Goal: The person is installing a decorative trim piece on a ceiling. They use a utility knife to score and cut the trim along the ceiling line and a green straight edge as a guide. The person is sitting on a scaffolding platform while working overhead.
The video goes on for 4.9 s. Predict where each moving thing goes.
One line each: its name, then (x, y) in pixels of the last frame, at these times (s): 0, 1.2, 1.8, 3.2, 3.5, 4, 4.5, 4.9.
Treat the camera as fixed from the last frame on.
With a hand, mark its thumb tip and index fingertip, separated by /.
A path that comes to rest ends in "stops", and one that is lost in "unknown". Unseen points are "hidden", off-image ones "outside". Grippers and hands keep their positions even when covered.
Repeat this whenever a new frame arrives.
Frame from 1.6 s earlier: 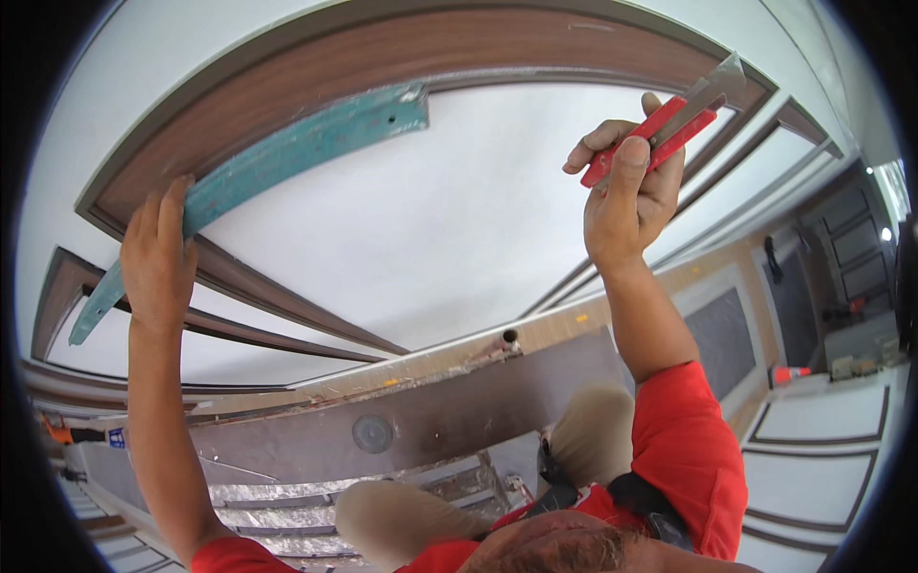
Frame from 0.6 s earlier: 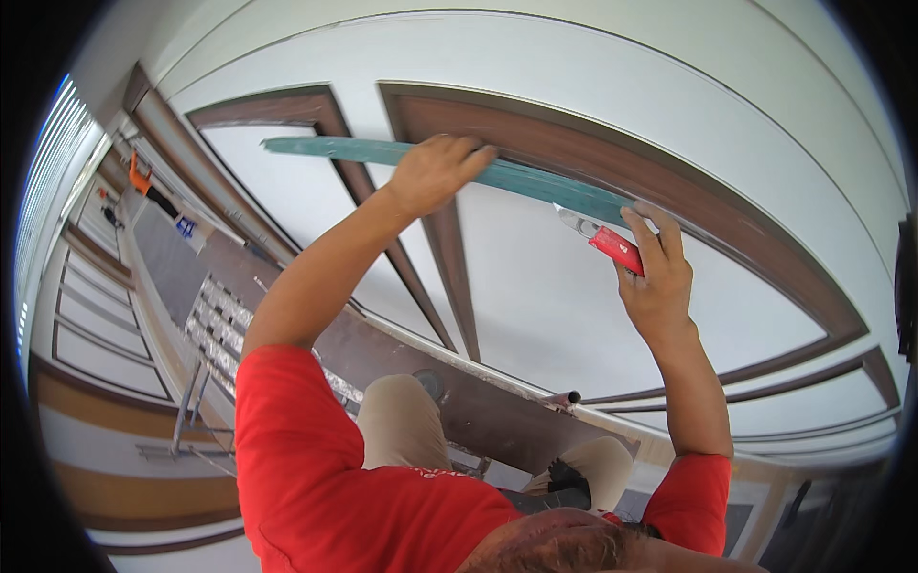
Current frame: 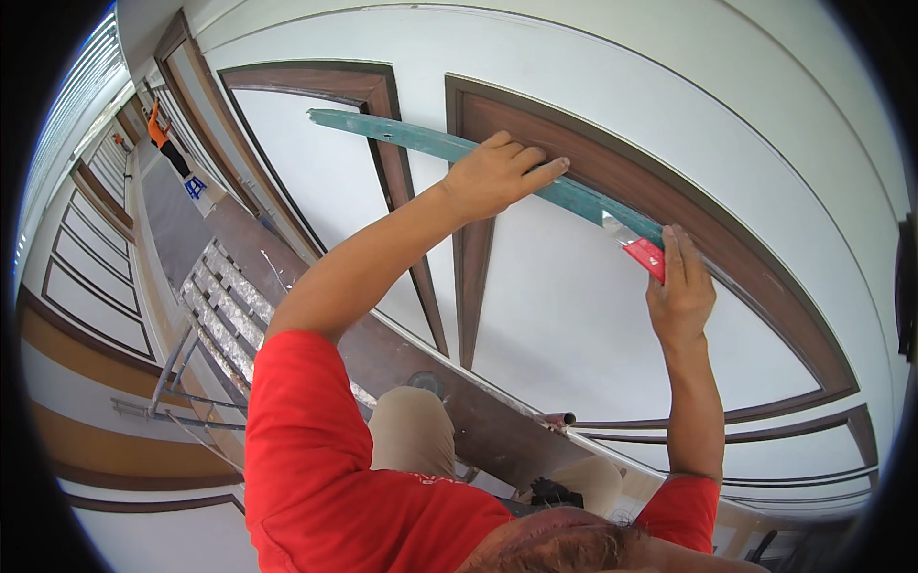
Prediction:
long green straight edge: (509, 172) (634, 90) (635, 87) (657, 98) (650, 92) (661, 92) (661, 90) (636, 81)
red utility knife: (640, 249) (795, 240) (792, 237) (809, 253) (816, 249) (823, 251) (825, 253) (824, 265)
right hand: (671, 271)/(675, 230) (808, 253)/(821, 217) (806, 254)/(818, 214) (804, 257)/(833, 238) (803, 248)/(833, 237) (807, 245)/(835, 235) stops

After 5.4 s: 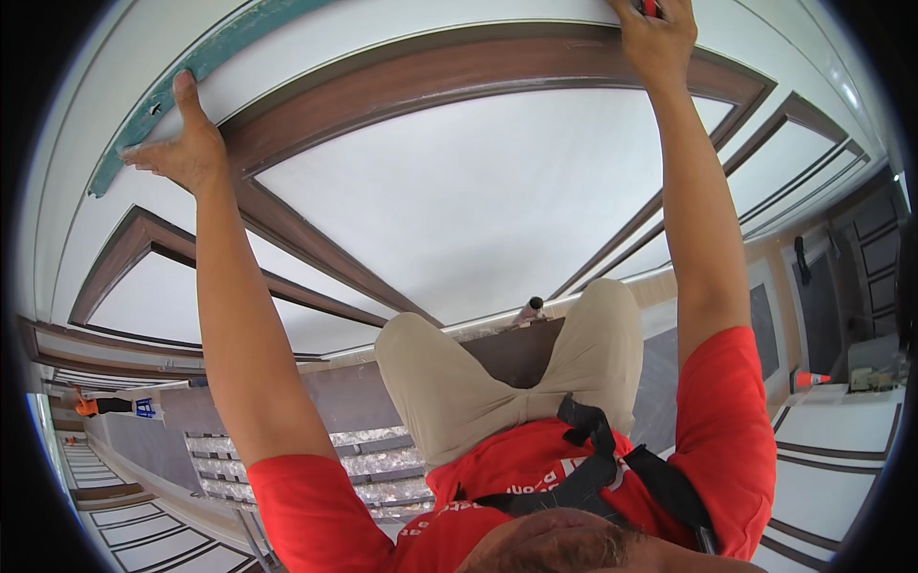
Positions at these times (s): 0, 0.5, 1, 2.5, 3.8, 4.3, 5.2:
long green straight edge: (294, 7) outside outside (311, 6) outside outside (264, 22)
red utility knife: (648, 7) outside outside outside outside outside outside

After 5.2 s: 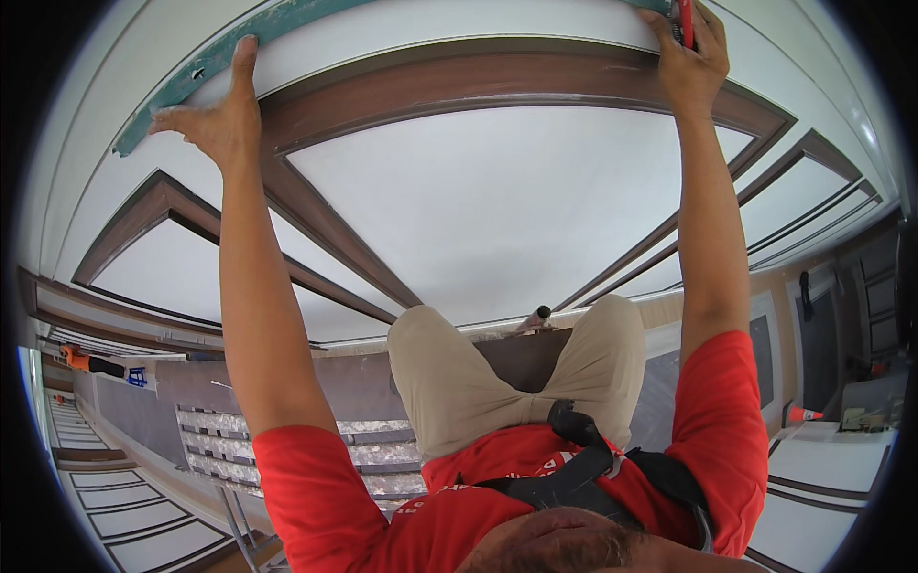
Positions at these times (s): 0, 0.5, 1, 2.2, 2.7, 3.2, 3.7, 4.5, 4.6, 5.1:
long green straight edge: (318, 6) (214, 58) (215, 59) outside outside (260, 39) (319, 19) (374, 15) stops
red utility knife: (684, 20) (695, 16) (694, 18) (157, 87) (146, 104) (229, 34) outside outside outside outside
right hand: (652, 16)/outside (651, 11)/outside (652, 11)/outside (198, 99)/(181, 62) (179, 107)/(167, 81) (306, 2)/(238, 12) outside (657, 22)/outside (667, 25)/outside (722, 52)/outside

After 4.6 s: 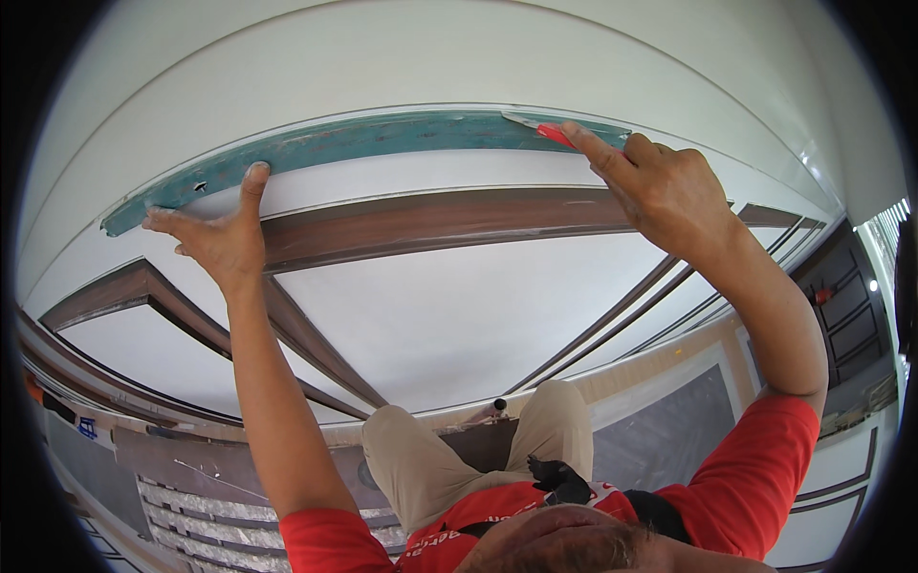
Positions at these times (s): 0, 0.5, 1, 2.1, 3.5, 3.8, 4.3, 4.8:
long green straight edge: (359, 139) (362, 136) (365, 132) (241, 157) (365, 129) (368, 130) (368, 119) (213, 167)
red utility knife: (551, 133) (604, 142) (640, 145) (177, 174) (640, 142) (676, 154) (140, 193) (163, 183)
right hand: (619, 168)/(572, 120) (664, 183)/(619, 132) (690, 186)/(655, 137) (235, 178)/(196, 152) (682, 178)/(659, 135) (701, 187)/(685, 140) (185, 207)/(162, 173) (211, 196)/(194, 167)

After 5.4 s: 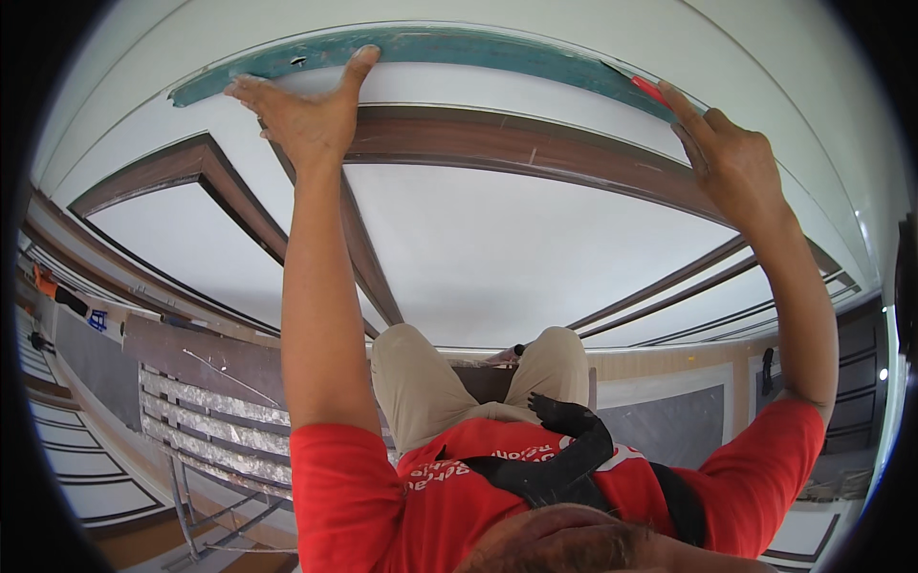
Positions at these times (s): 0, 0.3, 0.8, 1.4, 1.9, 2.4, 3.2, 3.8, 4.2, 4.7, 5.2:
long green straight edge: (452, 47) (431, 47) (464, 39) (489, 42) (356, 48) (428, 43) (453, 57) (465, 60) stops
red utility knife: (645, 87) (615, 76) (208, 72) (189, 82) (302, 42) (593, 60) (551, 61) (681, 118) (622, 92) (659, 105) (694, 129)
left hand: (382, 65)/(244, 87) (378, 62)/(240, 88) (377, 61)/(270, 62) (390, 69)/(293, 54) (395, 57)/(266, 73) (395, 58)/(253, 78) (377, 62)/(242, 89) (364, 64)/(233, 92) (374, 64)/(239, 88) (361, 65)/(230, 97) (370, 62)/(235, 90)
right hand: (689, 139)/(663, 85) (655, 126)/(633, 68) (253, 86)/(242, 56) (228, 80)/(219, 66) (367, 47)/(338, 29) (657, 104)/(618, 53) (622, 117)/(578, 54) (722, 173)/(703, 117) (685, 153)/(652, 93) (708, 162)/(682, 103) (725, 182)/(714, 126)

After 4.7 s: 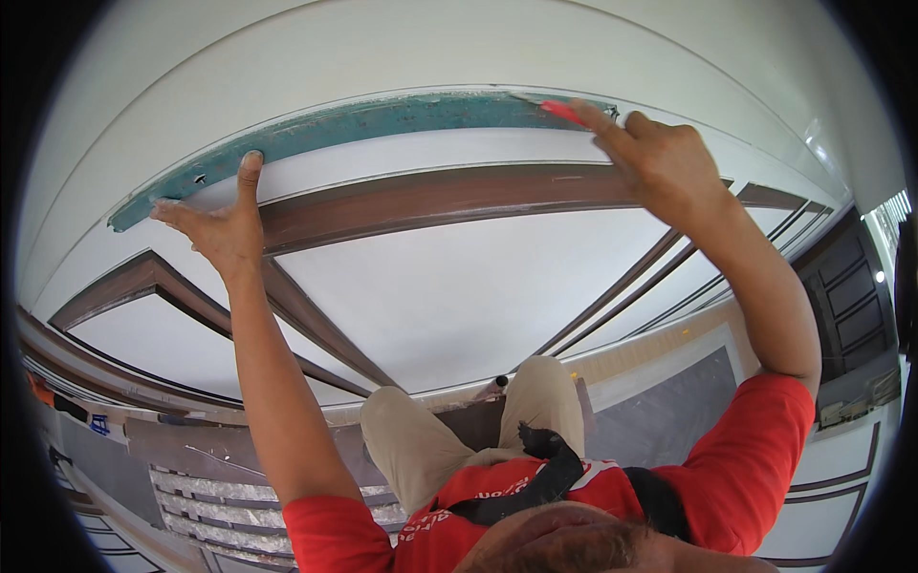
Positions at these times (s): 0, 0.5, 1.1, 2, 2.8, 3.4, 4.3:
long green straight edge: (359, 120) (359, 118) (361, 123) (339, 122) (360, 116) (357, 114) (354, 148)
red utility knife: (559, 110) (601, 125) (589, 117) (355, 120) (596, 110) (617, 122) (652, 128)
left hand: (263, 156)/(161, 209) (270, 151)/(164, 202) (256, 157)/(156, 210) (276, 148)/(169, 198) (268, 153)/(164, 204) (268, 152)/(162, 201) (192, 167)/(159, 219)
right hand: (629, 154)/(582, 101) (649, 170)/(620, 116) (646, 157)/(604, 108) (464, 138)/(383, 101) (661, 153)/(615, 102) (642, 172)/(637, 123) (616, 134)/(616, 123)

